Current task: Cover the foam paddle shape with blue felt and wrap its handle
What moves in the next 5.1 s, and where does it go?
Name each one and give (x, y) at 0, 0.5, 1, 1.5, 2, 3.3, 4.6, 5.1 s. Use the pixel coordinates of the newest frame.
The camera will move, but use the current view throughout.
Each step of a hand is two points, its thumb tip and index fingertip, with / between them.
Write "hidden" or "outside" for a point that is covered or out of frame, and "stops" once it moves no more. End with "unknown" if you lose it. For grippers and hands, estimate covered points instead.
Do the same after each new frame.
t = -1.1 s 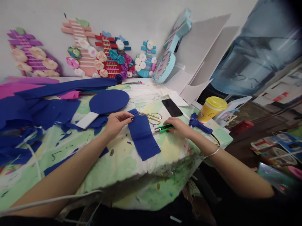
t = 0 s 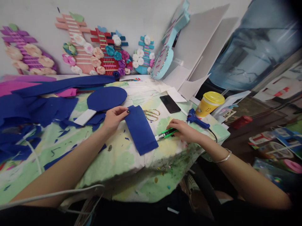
green utility knife: (167, 133) (169, 137) (171, 139) (171, 140) (171, 142) (178, 146) (178, 147) (172, 146)
rectangular blue felt strip: (141, 131) (141, 132) (138, 125) (137, 124) (137, 124) hidden (136, 123) (136, 123)
left hand: (131, 112)/(129, 111) (135, 117)/(137, 112) (157, 144)/(164, 130) (157, 142)/(165, 132) (157, 142)/(165, 132) unknown
right hand: (176, 133)/(167, 131) (179, 136)/(169, 133) (181, 137)/(170, 135) (181, 138)/(170, 137) (181, 141)/(170, 139) (187, 147)/(178, 144) (187, 149)/(179, 145) (181, 147)/(172, 144)

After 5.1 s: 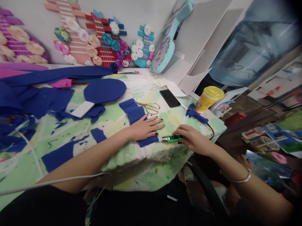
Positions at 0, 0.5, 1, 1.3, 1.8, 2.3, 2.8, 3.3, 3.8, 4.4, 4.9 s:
green utility knife: (173, 138) (177, 140) (170, 137) (168, 139) (173, 142) (173, 144) (171, 143) (173, 146) (168, 140) (162, 145) (166, 147)
rectangular blue felt strip: (137, 116) (137, 116) (136, 116) (136, 116) (136, 116) (137, 116) (136, 116) (137, 115) (139, 124) hidden hidden
right hand: (181, 140)/(172, 137) (187, 141)/(177, 138) (178, 138)/(169, 134) (175, 140)/(166, 136) (180, 143)/(172, 140) (183, 146)/(175, 143) (180, 145)/(171, 142) (184, 148)/(175, 145) (176, 142)/(167, 138) (171, 147)/(161, 143) (175, 149)/(166, 145)

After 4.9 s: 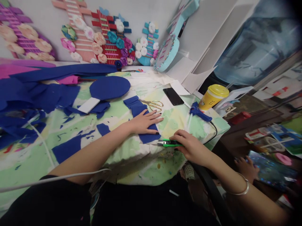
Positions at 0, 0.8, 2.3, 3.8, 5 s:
green utility knife: (170, 143) (179, 137) (171, 108) stops
rectangular blue felt strip: hidden (142, 120) (73, 92) (132, 95) (141, 112)
blue foam paddle with white handle: (109, 89) (109, 89) (109, 89) (109, 89) (131, 60)
right hand: (179, 145)/(169, 141) (187, 142)/(180, 136) (130, 117)/(130, 114) (137, 100)/(133, 94) unknown

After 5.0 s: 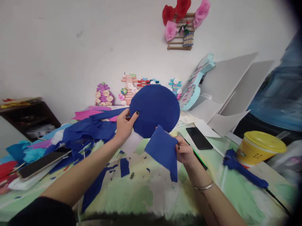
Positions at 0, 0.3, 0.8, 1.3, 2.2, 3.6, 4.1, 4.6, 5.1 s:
rectangular blue felt strip: (156, 160) (157, 167) (177, 142) (180, 164) (183, 166) stops
blue foam paddle with white handle: (154, 112) (155, 115) (152, 140) (149, 141) stops
blue hot glue gun: (240, 168) (240, 168) (240, 168) (240, 168) (240, 168) (240, 168) (235, 163) (213, 157) (176, 148)
left hand: (139, 113)/(138, 113) (139, 117)/(139, 116) (142, 141)/(141, 141) (146, 155)/(142, 159) (144, 165)/(153, 163) (145, 171)/(146, 175) (147, 184)/(148, 182) unknown

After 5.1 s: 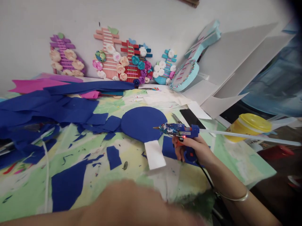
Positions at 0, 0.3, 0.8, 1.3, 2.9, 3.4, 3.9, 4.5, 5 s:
blue foam paddle with white handle: (144, 125) (145, 124) (146, 108) (150, 100) (149, 98) (146, 96) (143, 95) (141, 99) (143, 103)
blue hot glue gun: (182, 132) (186, 140) (183, 156) (176, 168) (177, 171) hidden hidden (184, 166) (189, 167)
left hand: (146, 171)/(147, 179) (156, 160)/(155, 160) (162, 155)/(160, 142) (166, 161)/(165, 153) (165, 160)/(165, 154) (163, 158)/(164, 151) (162, 157)/(163, 147) (160, 157)/(161, 147) (162, 159)/(162, 147)
right hand: (179, 139)/(177, 144) (181, 147)/(180, 148) (175, 165)/(172, 160) (169, 177)/(173, 160) (169, 176)/(165, 169) unknown

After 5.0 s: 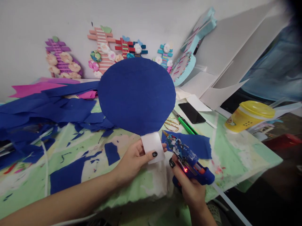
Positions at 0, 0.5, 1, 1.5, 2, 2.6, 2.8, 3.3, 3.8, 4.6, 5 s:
blue foam paddle with white handle: (137, 97) (136, 103) (136, 106) (130, 107) (126, 101) (125, 100) (126, 99) (122, 98) (125, 99) (122, 99) (122, 99)
blue hot glue gun: (188, 159) (184, 160) (191, 160) (189, 159) (185, 169) (184, 169) (183, 168) (183, 170) (182, 168) (183, 172) (183, 171)
left hand: (158, 151)/(160, 140) (163, 159)/(163, 141) (140, 131)/(162, 143) (137, 125)/(141, 119) (135, 122)/(134, 111) (135, 122)/(131, 109) (135, 122)/(131, 109) (132, 120)/(131, 108) (132, 120)/(131, 109) (130, 118)/(130, 108) (130, 118)/(129, 108)
right hand: (172, 164)/(174, 157) (168, 162)/(170, 153) (171, 161)/(175, 154) (171, 162)/(173, 155) (168, 170)/(174, 174) (168, 170)/(175, 176) (167, 169)/(175, 175) (169, 171)/(174, 177) (167, 170)/(172, 175) (168, 172)/(172, 177) (168, 173)/(173, 178)

